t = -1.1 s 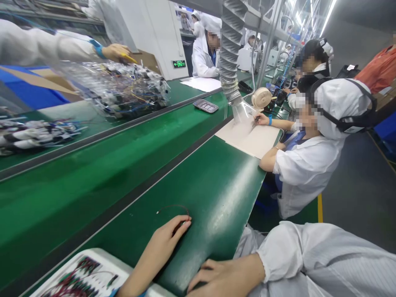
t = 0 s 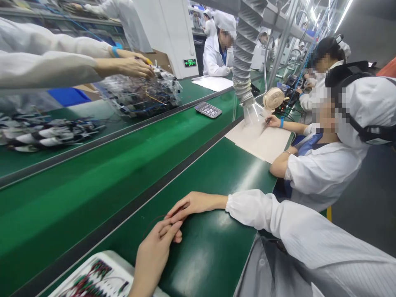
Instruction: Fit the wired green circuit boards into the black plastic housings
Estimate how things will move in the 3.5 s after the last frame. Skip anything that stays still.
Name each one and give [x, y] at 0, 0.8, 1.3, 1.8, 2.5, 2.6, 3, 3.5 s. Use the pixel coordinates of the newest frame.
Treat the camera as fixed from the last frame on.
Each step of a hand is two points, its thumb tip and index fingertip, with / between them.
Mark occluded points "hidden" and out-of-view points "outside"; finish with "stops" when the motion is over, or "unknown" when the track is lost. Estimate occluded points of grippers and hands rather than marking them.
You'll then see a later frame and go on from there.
green circuit board with red wire: [169, 219] [173, 218] [169, 218] [171, 216] [173, 204] [173, 205] [174, 205] [186, 183]
left hand: [184, 217]/[178, 224] [180, 216]/[171, 215] [175, 217]/[166, 214] [177, 217]/[165, 214] [184, 219]/[171, 213] [185, 219]/[172, 214] [185, 221]/[175, 214] [187, 222]/[183, 212]
right hand: [169, 225]/[164, 221] [170, 219]/[169, 214] [172, 227]/[167, 214] [171, 223]/[169, 214] [173, 214]/[173, 204] [172, 215]/[172, 205] [173, 215]/[173, 207] [185, 188]/[186, 184]

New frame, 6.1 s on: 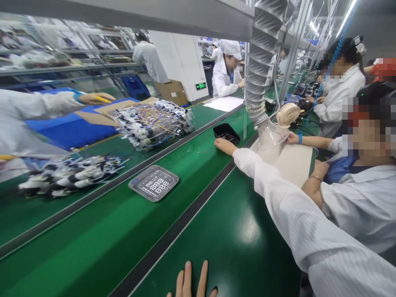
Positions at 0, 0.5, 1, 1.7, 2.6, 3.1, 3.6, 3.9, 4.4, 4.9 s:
green circuit board with red wire: hidden hidden [207, 197] outside [243, 293] [247, 287] [247, 292] [246, 293] [247, 291] outside
black plastic housing: [226, 134] [209, 140] [213, 219] outside [222, 294] [225, 286] [226, 286] [226, 288] [226, 279] [227, 289]
right hand: [218, 145]/[215, 146] [210, 136]/[207, 138] [209, 194]/[206, 195] outside [251, 283]/outside [248, 279]/[248, 289] [248, 287]/[249, 290] [245, 275]/[241, 280] [245, 275]/[244, 281] [256, 271]/[253, 266]

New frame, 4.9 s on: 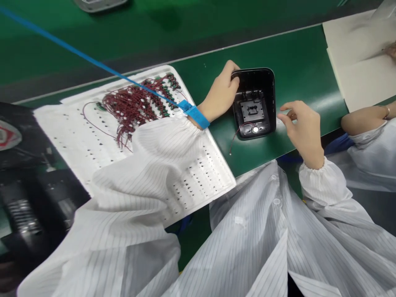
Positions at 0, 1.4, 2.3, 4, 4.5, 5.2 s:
black plastic housing: [254, 103] outside stops
black plastic housing: outside outside outside outside outside [263, 74]
left hand: [239, 76]/[243, 78] [176, 128]/[188, 116] [174, 104]/[193, 105] unknown

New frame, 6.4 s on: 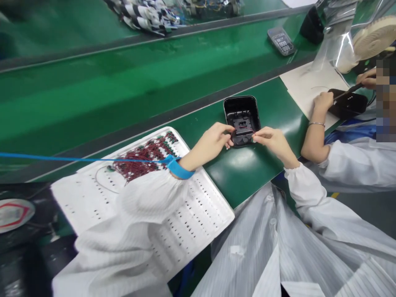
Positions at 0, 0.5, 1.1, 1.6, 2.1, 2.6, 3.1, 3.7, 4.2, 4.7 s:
green circuit board with red wire: [249, 136] [244, 138] [245, 137] [245, 139] [246, 138] [246, 139] [245, 140] [244, 140] [251, 128] [260, 109]
black plastic housing: [243, 120] [243, 120] [243, 120] [243, 120] [243, 120] [243, 120] [245, 120] [243, 121] [261, 113] [272, 100]
left hand: [231, 138]/[236, 135] [235, 142]/[238, 137] [235, 145]/[241, 141] [235, 146]/[240, 142] [236, 145]/[241, 138] [241, 132]/[244, 124] [236, 127]/[231, 99] [243, 149]/[241, 146] [247, 134]/[248, 133] [254, 114]/[260, 111]
right hand: [252, 139]/[251, 139] [246, 137]/[243, 139] [247, 135]/[245, 138] [248, 136]/[246, 138] [242, 133]/[250, 136] [246, 134]/[250, 137] [255, 136]/[253, 141] [254, 135]/[261, 133] [259, 132]/[265, 136] [258, 139]/[261, 145]

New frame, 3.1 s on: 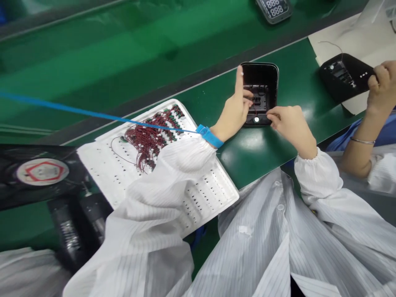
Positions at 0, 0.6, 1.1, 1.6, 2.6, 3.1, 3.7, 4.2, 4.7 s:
green circuit board with red wire: [256, 120] [255, 120] [265, 106] [277, 83] hidden hidden hidden hidden hidden
black plastic housing: [259, 94] [256, 96] [278, 88] [294, 72] outside stops
green circuit board with red wire: hidden hidden hidden hidden hidden hidden [244, 153] [275, 129] [275, 121]
black plastic housing: outside outside outside outside outside outside outside outside [247, 2]
left hand: [248, 103]/[244, 66] [254, 130]/[252, 126] [260, 112]/[261, 112] [270, 89]/[278, 86] [176, 149]/[184, 138] [170, 126]/[177, 137] [229, 153]/[232, 162] [258, 80]/[258, 77] [270, 26]/[269, 13]
right hand: [269, 115]/[266, 121] [268, 114]/[275, 113] [273, 111]/[281, 117] [272, 120]/[274, 127] [271, 121]/[274, 128] [272, 122]/[274, 128] [258, 152]/[247, 147] [276, 127]/[273, 132] [272, 122]/[273, 125]

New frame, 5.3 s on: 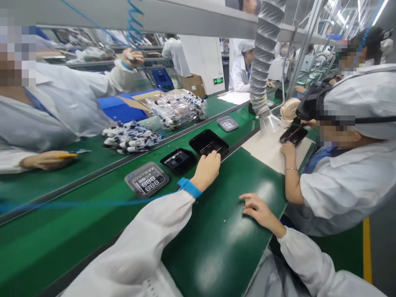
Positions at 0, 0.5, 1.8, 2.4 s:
green circuit board with red wire: [243, 207] [231, 249] [227, 242] [229, 239]
black plastic housing: [209, 145] [214, 212] [215, 216] [215, 216]
left hand: [216, 163]/[217, 161] [217, 246]/[220, 249] [227, 249]/[231, 265] [223, 261]/[230, 248]
right hand: [242, 211]/[247, 211] [229, 253]/[233, 250] [230, 242]/[227, 245] [231, 230]/[229, 241]

